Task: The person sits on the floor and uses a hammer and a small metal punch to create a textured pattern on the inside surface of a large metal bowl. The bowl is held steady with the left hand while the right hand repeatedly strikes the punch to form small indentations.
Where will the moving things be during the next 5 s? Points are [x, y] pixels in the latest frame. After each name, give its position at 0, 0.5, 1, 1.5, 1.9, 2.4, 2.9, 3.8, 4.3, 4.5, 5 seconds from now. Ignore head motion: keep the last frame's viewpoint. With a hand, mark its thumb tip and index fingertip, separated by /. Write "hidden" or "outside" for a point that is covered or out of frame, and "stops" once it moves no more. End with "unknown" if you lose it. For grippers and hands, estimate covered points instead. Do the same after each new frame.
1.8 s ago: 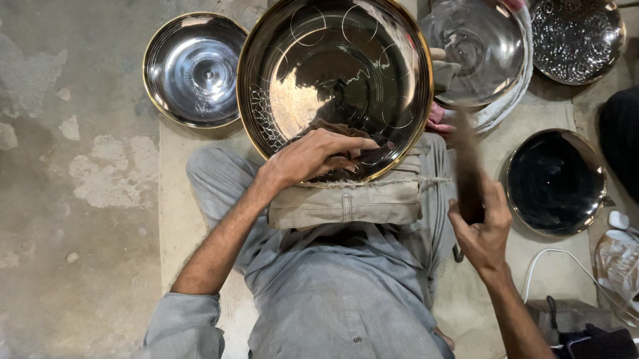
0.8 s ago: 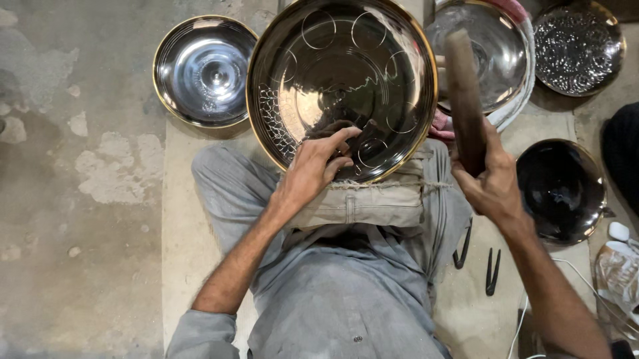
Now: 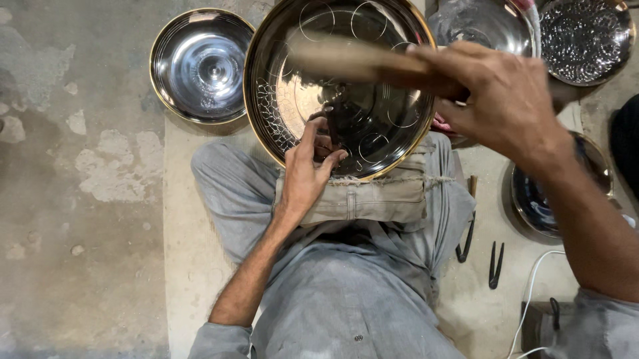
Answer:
wooden mallet stick: [424, 74] [437, 91] [464, 151] [464, 201] [455, 210] [446, 196] [441, 193] [468, 175] [458, 97] [446, 81] [441, 72]
small dark metal punch: [332, 130] [350, 126] [374, 142] [376, 161] [376, 165] [377, 148] [378, 146] [376, 144] [352, 125] [342, 124] [331, 127]
left hand: [343, 152]/[327, 121] [350, 157]/[344, 120] [358, 165]/[372, 130] [355, 171]/[383, 150] [353, 175]/[381, 156] [355, 168]/[380, 138] [356, 164]/[381, 134] [358, 165]/[378, 132] [348, 153]/[347, 119] [346, 150]/[338, 116] [345, 149]/[327, 119]
right hand: [441, 108]/[420, 63] [453, 130]/[445, 84] [455, 183]/[461, 134] [448, 213]/[473, 177] [436, 225]/[458, 194] [444, 225]/[465, 184] [445, 220]/[456, 179] [456, 186]/[475, 146] [454, 144]/[456, 94] [461, 110]/[448, 75] [459, 94]/[448, 47]

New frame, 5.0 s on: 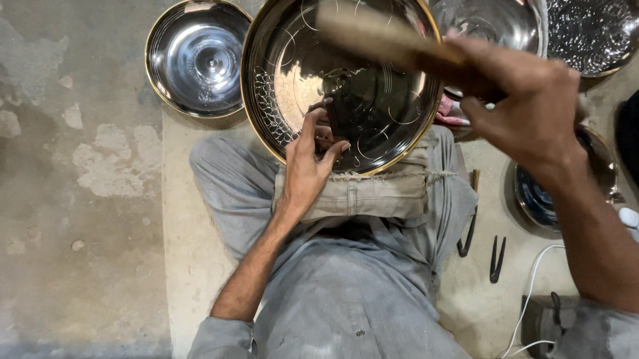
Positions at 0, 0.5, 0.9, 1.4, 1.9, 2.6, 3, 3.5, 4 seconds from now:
wooden mallet stick: [444, 64] [446, 74] [446, 72] [459, 84] [459, 111] [468, 167] [446, 179] [450, 174] [442, 186]
small dark metal punch: [332, 121] [340, 121] [342, 120] [351, 121] [361, 123] [374, 136] [374, 146] [367, 131] [379, 147]
left hand: [346, 142]/[327, 112] [350, 147]/[336, 112] [347, 147]/[337, 112] [350, 148]/[346, 111] [354, 154]/[359, 113] [357, 161]/[375, 126] [355, 166]/[379, 134] [356, 152]/[372, 119] [356, 161]/[386, 138]
right hand: [463, 87]/[452, 38] [468, 90]/[450, 45] [466, 109]/[445, 68] [474, 129]/[477, 76] [460, 152]/[462, 105] [456, 190]/[474, 149] [446, 203]/[458, 162] [455, 210]/[469, 165] [449, 210]/[470, 175]

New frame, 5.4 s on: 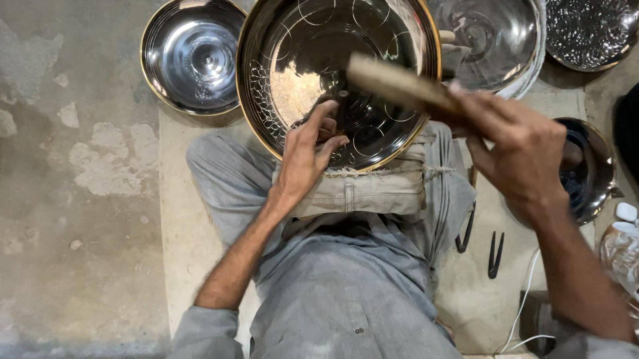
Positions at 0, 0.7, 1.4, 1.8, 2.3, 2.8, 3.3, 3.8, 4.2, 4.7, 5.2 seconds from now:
wooden mallet stick: [444, 104] [464, 92] [433, 61] [454, 71] [461, 86] [449, 106] [455, 117] [458, 140] [459, 139] [439, 159] [437, 145]
small dark metal punch: [340, 113] [328, 115] [323, 119] [332, 118] [341, 118] [355, 117] [362, 121] [363, 120] [371, 119] [370, 133] [366, 121]
left hand: [344, 136]/[339, 103] [340, 134]/[323, 103] [341, 135]/[321, 109] [348, 136]/[328, 105] [349, 140]/[335, 103] [352, 145]/[353, 107] [354, 145]/[362, 107] [350, 140]/[363, 111] [356, 142]/[374, 107] [357, 150]/[385, 124] [353, 140]/[377, 108]
right hand: [461, 130]/[453, 90] [465, 104]/[437, 71] [435, 90]/[410, 39] [434, 98]/[406, 55] [457, 106]/[434, 65] [461, 126]/[456, 87] [469, 146]/[469, 102] [473, 172]/[471, 122] [455, 176]/[476, 143] [453, 184]/[464, 165] [451, 175]/[462, 146]

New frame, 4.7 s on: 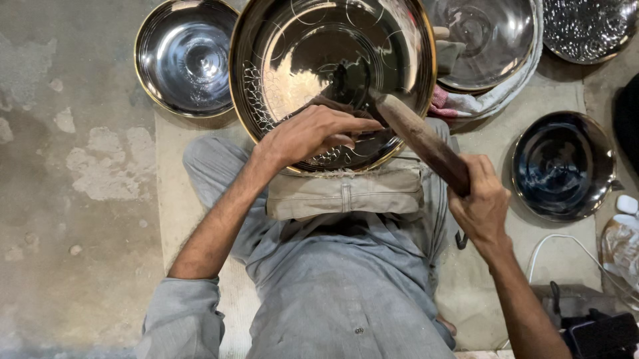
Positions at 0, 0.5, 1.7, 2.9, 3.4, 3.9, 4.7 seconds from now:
wooden mallet stick: [437, 156] [435, 141] [379, 47] [393, 64] [406, 63] [413, 69] [418, 88]
small dark metal punch: [367, 131] [363, 119] [323, 110] [322, 117] [325, 109] [335, 107] [349, 115]
left hand: [355, 148]/[382, 121] [351, 138]/[374, 106] [337, 129]/[315, 99] [338, 130]/[314, 107] [339, 129]/[320, 99] [339, 130]/[328, 98] [346, 137]/[345, 99]
right hand: [452, 180]/[463, 161] [450, 171]/[460, 142] [408, 66]/[370, 28] [407, 78]/[369, 47] [418, 73]/[383, 55] [432, 85]/[397, 51] [441, 106]/[430, 77]

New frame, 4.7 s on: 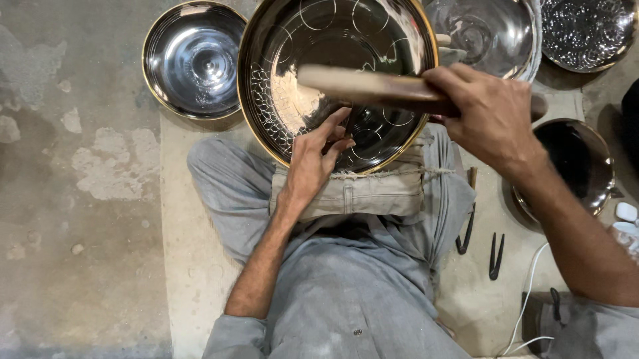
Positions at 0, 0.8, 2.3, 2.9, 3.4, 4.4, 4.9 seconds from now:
wooden mallet stick: [419, 94] [453, 118] [447, 149] [466, 102] [433, 43] [348, 71] [380, 68]
small dark metal punch: [351, 120] [358, 109] [377, 126] [362, 113] [339, 103] [312, 120] [313, 121]
left hand: [347, 141]/[348, 104] [350, 135]/[357, 99] [355, 142]/[381, 118] [348, 133]/[360, 99] [340, 125]/[333, 95] [334, 130]/[312, 120] [332, 131]/[306, 112]
right hand: [442, 112]/[432, 83] [458, 159]/[473, 125] [453, 173]/[462, 155] [456, 138]/[466, 99] [455, 81]/[445, 38] [369, 76]/[329, 39] [391, 79]/[353, 42]

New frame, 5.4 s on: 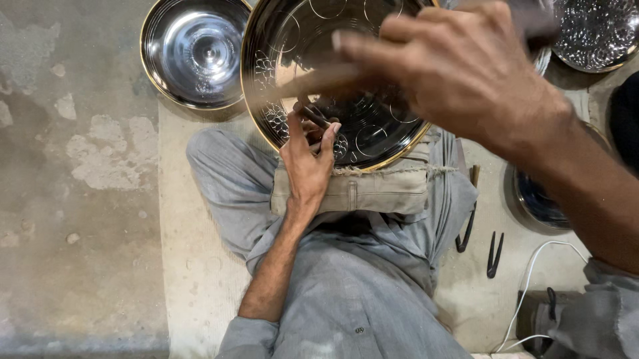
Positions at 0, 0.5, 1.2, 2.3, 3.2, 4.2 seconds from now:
wooden mallet stick: [399, 62] [373, 53] [378, 46] [418, 46] [450, 69] [452, 173]
small dark metal punch: [316, 116] [320, 106] [328, 102] [334, 106] [343, 105] [378, 128]
left hand: [336, 124]/[314, 114] [340, 124]/[316, 102] [344, 124]/[324, 91] [345, 126]/[326, 97] [348, 128]/[337, 95] [351, 141]/[384, 120]
right hand: [390, 80]/[350, 35] [395, 66]/[360, 20] [422, 77]/[386, 24] [448, 81]/[423, 17] [452, 95]/[435, 40] [411, 214]/[431, 194]

